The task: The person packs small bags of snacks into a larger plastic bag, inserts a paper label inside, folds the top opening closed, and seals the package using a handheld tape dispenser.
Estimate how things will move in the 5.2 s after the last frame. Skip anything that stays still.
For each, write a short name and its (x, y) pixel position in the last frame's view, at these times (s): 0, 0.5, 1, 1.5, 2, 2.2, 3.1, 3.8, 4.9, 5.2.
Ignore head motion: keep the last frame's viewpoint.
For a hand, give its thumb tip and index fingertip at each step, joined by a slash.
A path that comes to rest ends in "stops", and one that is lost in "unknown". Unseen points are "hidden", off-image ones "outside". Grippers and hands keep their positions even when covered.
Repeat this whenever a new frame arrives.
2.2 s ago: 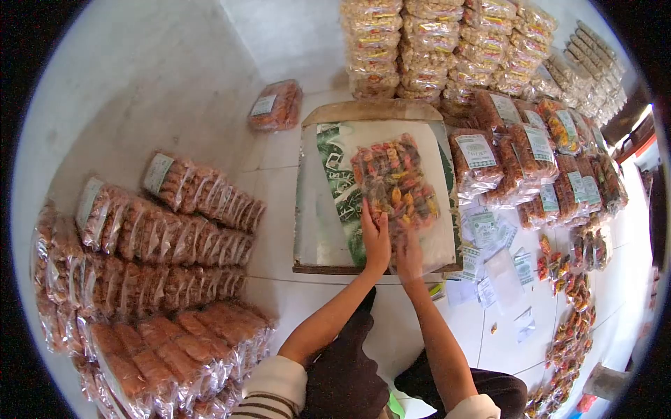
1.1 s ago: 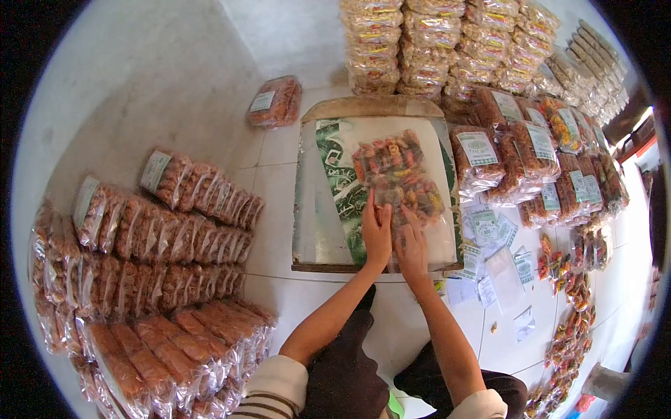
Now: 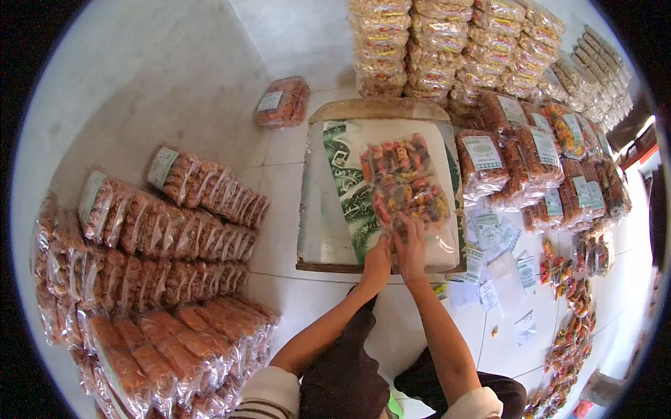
left hand: (392, 240)/(389, 241) (390, 189)/(369, 171) (396, 189)/(383, 166) (390, 191)/(386, 172) (386, 195)/(385, 174) (385, 194)/(385, 175) (377, 199)/(362, 195) (381, 206)/(364, 198) (387, 213)/(367, 201) (380, 211)/(357, 187)
right hand: (394, 232)/(402, 214) (416, 241)/(421, 228) (395, 230)/(400, 222) (406, 225)/(408, 220) (388, 214)/(403, 200) (387, 211)/(404, 197) (395, 218)/(400, 207) (387, 211)/(398, 197) (399, 213)/(402, 193) (405, 244)/(402, 222)

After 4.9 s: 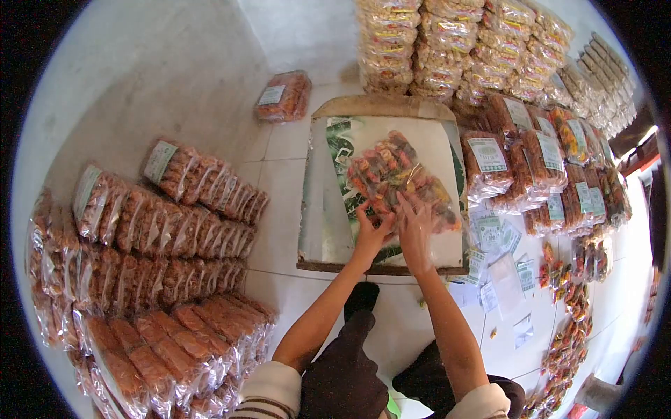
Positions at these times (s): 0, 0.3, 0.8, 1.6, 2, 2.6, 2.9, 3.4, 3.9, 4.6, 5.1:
left hand: (392, 214)/(372, 201) (385, 211)/(362, 186) (432, 186)/(442, 169) (456, 223)/(459, 205) (459, 224)/(458, 224) (417, 188)/(410, 155) (411, 194)/(409, 155) (433, 217)/(439, 183) (432, 221)/(438, 186) (434, 214)/(438, 188) (440, 215)/(443, 201)
right hand: (403, 214)/(407, 193) (409, 245)/(407, 224) (439, 241)/(468, 234) (428, 227)/(447, 208) (433, 227)/(439, 215) (433, 227)/(445, 217) (431, 226)/(442, 217) (434, 228)/(435, 221) (428, 232)/(436, 223) (432, 227)/(443, 219) (420, 231)/(438, 214)

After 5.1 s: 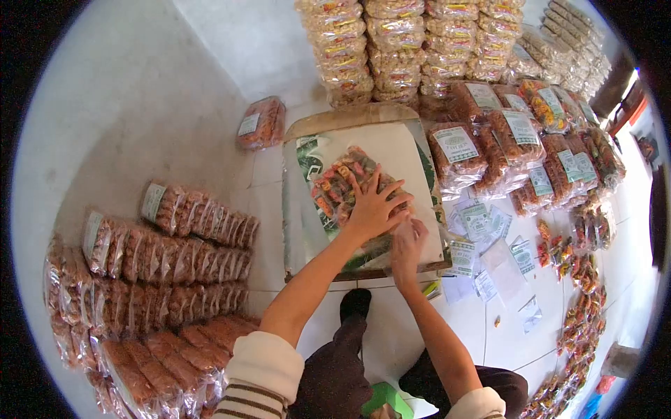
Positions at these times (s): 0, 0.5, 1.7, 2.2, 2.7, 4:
white and green paper label: hidden hidden (461, 257) (461, 257) (461, 257) (526, 271)
left hand: (407, 213)/(408, 199) (402, 211)/(410, 200) (333, 378)/(331, 372) (354, 368)/(353, 362) (465, 313)/(463, 313) (532, 257)/(527, 253)
right hand: (394, 232)/(408, 213) (391, 227)/(395, 208) (556, 400)/(555, 392) outside (497, 362)/(497, 357) (546, 268)/(546, 264)

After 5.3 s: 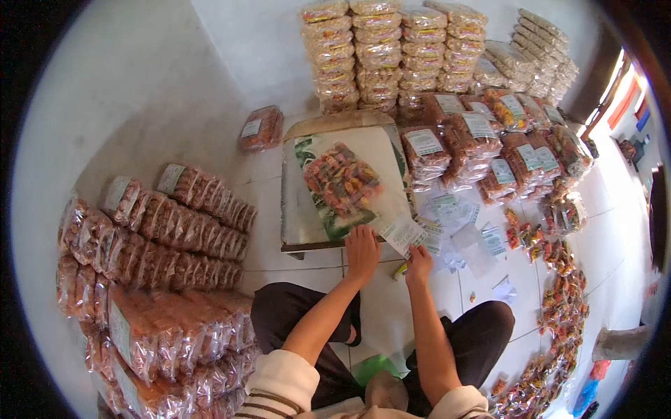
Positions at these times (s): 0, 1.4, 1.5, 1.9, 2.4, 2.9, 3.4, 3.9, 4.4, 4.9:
white and green paper label: (403, 234) (364, 209) (359, 206) (350, 196) stops
small bag of colorful snacks: hidden hidden hidden hidden hidden hidden (561, 335) (545, 327) (557, 323) (561, 264)
left hand: (376, 241)/(371, 236) (329, 197)/(323, 184) (327, 197)/(321, 184) unknown
right hand: (410, 246)/(411, 245) (378, 224)/(368, 208) (374, 219)/(364, 203) (358, 215)/(353, 193) (381, 252)/(370, 232) (575, 309)/(579, 295) (513, 375)/(512, 370) (542, 336)/(541, 337) (556, 328)/(554, 326) (577, 280)/(579, 266)

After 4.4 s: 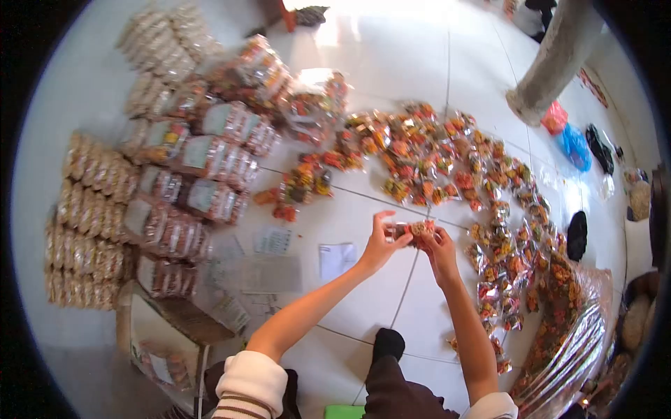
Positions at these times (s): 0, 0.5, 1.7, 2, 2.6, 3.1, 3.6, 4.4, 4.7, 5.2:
large clear plastic bag of colorful snacks: (165, 367) (165, 367) (164, 367) (147, 395) (147, 397) (149, 396) (158, 390) stops
white and green paper label: (160, 368) (160, 368) (168, 358) (148, 383) hidden hidden hidden hidden hidden hidden
small bag of colorful snacks: (414, 231) (157, 375) (187, 373) (152, 403) hidden hidden hidden hidden hidden hidden
left hand: (408, 231)/(391, 214) (162, 396)/(136, 364) (220, 382)/(210, 382) (157, 411)/(152, 412) (120, 406)/(120, 403) (173, 402)/(157, 384) (172, 401)/(153, 382) (168, 405)/(151, 384) (170, 401)/(152, 381) (178, 403)/(161, 388)
right hand: (425, 231)/(424, 226) (155, 402)/(147, 376) (196, 370)/(189, 365) (157, 390)/(161, 379) (112, 380)/(114, 380) (107, 398)/(108, 394) (135, 390)/(135, 391) (147, 398)/(135, 393) (148, 405)/(133, 396) (151, 404)/(150, 399)

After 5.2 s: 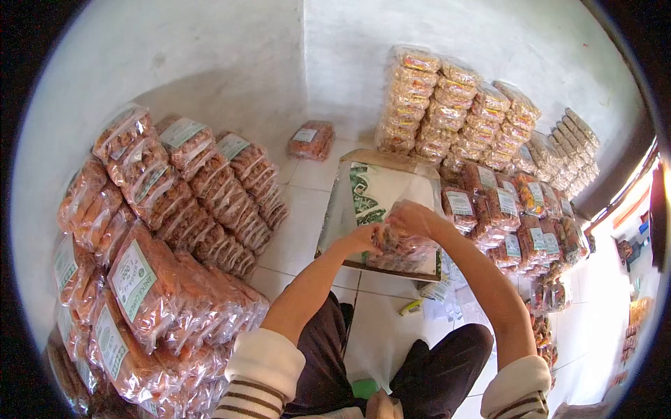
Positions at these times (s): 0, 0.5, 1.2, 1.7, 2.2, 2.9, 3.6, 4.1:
left hand: (380, 257)/(384, 232) (381, 254)/(382, 230) (392, 252)/(388, 231) (393, 252)/(396, 220) (387, 252)/(392, 216) (393, 258)/(393, 216) (397, 252)/(399, 218) (394, 252)/(396, 220)
right hand: (392, 231)/(388, 225) (392, 220)/(389, 216) (420, 211)/(408, 204) (413, 275)/(417, 264) (401, 263)/(409, 250) (410, 260)/(421, 229) (426, 261)/(429, 245) (423, 255)/(432, 237)

